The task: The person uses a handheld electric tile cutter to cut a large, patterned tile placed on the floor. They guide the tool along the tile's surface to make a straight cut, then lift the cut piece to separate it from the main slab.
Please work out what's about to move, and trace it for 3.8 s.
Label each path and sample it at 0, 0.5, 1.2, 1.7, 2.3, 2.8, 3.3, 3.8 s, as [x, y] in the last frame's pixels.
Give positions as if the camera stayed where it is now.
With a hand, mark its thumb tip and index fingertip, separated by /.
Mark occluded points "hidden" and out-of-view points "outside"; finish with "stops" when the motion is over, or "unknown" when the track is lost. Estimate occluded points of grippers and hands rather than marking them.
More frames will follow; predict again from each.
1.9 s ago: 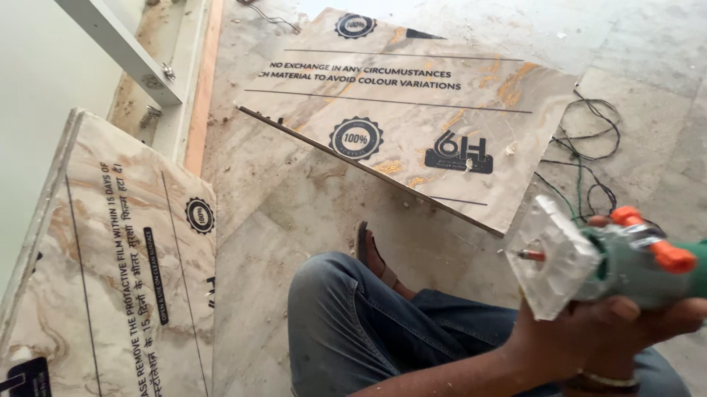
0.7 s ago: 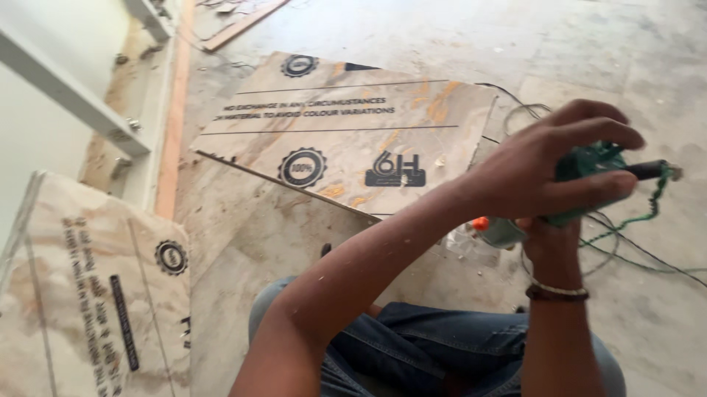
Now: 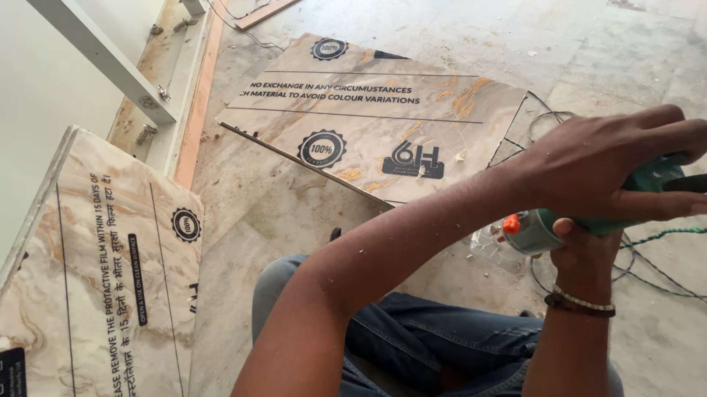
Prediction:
green handheld electric cutter: [608, 204] [621, 196] [642, 199] [600, 225] [575, 212] [548, 188] [520, 188] [604, 260]
left hand: [685, 211]/[685, 157] [664, 232]/[669, 162] [673, 232]/[679, 156] [452, 246]/[454, 173] [450, 249]/[453, 188] [441, 219]/[453, 194] [452, 216]/[462, 194] [446, 227]/[451, 191]
right hand: [570, 226]/[599, 166] [592, 205]/[608, 172] [571, 198]/[604, 165] [576, 224]/[600, 209] [567, 211]/[592, 194] [540, 181]/[555, 177] [517, 176]/[527, 170] [673, 251]/[643, 233]

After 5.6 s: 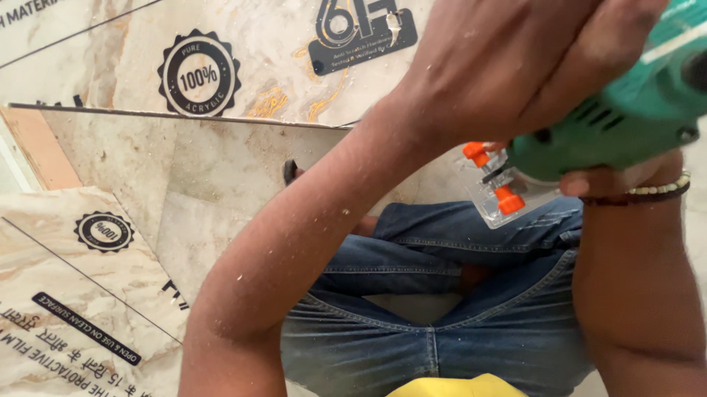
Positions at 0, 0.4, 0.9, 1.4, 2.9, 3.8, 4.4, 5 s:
green handheld electric cutter: [608, 121] [608, 106] [647, 158] hidden [671, 98] hidden hidden outside
left hand: [589, 46]/[637, 1] [586, 152]/outside [538, 150]/[518, 96] [484, 221]/[493, 189] [440, 137]/[439, 125] [470, 153]/[459, 137] [456, 148]/[438, 130] [342, 58]/[333, 46]
right hand: [590, 171]/[558, 73] [616, 178]/[577, 90] [663, 157]/[622, 117] unknown

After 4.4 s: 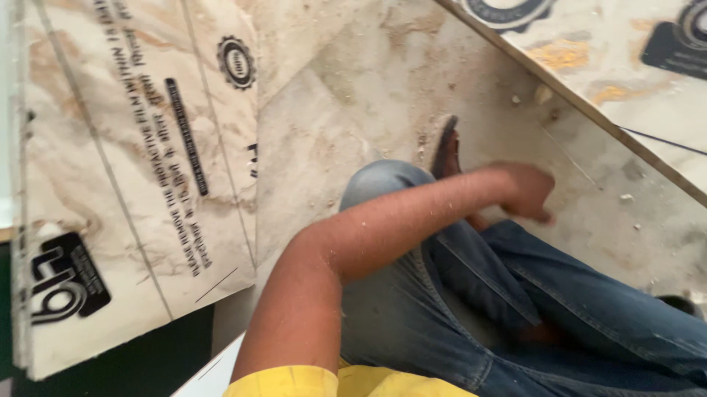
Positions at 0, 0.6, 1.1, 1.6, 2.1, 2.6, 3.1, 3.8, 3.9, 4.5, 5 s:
left hand: [549, 218]/[539, 194] [495, 83]/[495, 68] [501, 65]/[506, 48] [514, 60]/[514, 42] [505, 66]/[502, 55] [483, 142]/[482, 138] [586, 284]/[588, 283] outside outside outside outside

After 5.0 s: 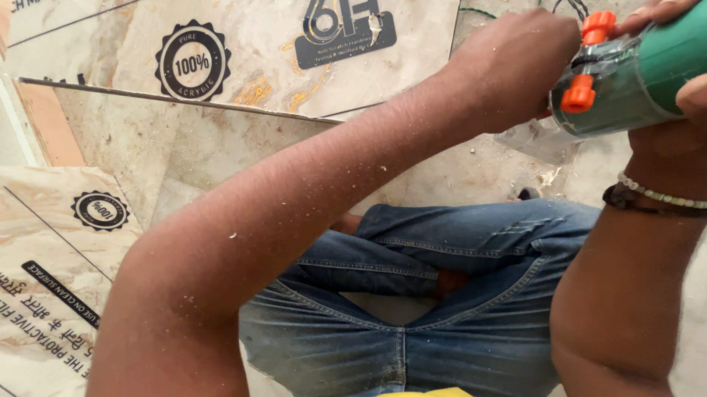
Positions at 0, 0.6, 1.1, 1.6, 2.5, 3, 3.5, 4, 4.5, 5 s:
green handheld electric cutter: [652, 72] [668, 78] [654, 97] [649, 94] [632, 80] [620, 95] [631, 95] [628, 102] [628, 102] [634, 107]
left hand: [545, 91]/[548, 62] [451, 171]/[455, 143] [498, 111]/[514, 134] [503, 101]/[520, 122] [497, 143]/[511, 116] [512, 174]/[513, 124] [476, 156]/[476, 133] [471, 124]/[505, 131] [456, 144]/[469, 147] [477, 195]/[466, 183]
right hand: [682, 92]/[654, 40] [686, 100]/[660, 50] [669, 120]/[644, 66] [665, 122]/[628, 64] [608, 110]/[594, 61] [624, 123]/[592, 78] [640, 117]/[602, 75] [656, 120]/[607, 73] [662, 101]/[633, 47] [662, 107]/[662, 21]

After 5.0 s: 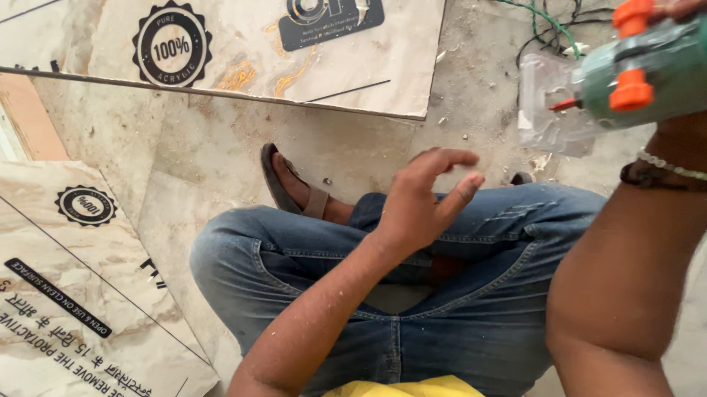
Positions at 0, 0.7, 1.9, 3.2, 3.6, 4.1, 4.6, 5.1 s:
green handheld electric cutter: [657, 75] outside [697, 7] outside outside outside [638, 80] outside
left hand: [479, 180]/[468, 167] outside [432, 106]/outside [219, 190]/[219, 191] [306, 264]/[282, 247] [304, 286]/[282, 266] [323, 289]/[304, 266] [267, 259]/[286, 241]
right hand: [690, 75]/outside [617, 93]/outside [678, 24]/outside [431, 119]/[469, 58] [376, 199]/[405, 154] [416, 225]/[451, 190] [610, 130]/[650, 82] [619, 99]/outside

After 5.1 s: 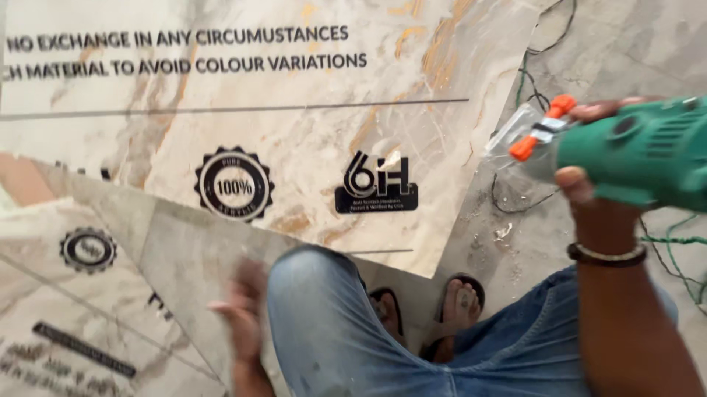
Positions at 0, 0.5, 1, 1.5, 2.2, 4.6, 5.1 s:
green handheld electric cutter: [630, 152] [562, 137] [566, 165] [553, 174] [546, 159] [534, 123] [544, 111]
right hand: [561, 166]/[620, 107] [561, 163]/[571, 113] [504, 198]/[560, 127] [487, 191]/[542, 135] [488, 176]/[538, 132] [523, 139]/[553, 84] [531, 133]/[571, 75]

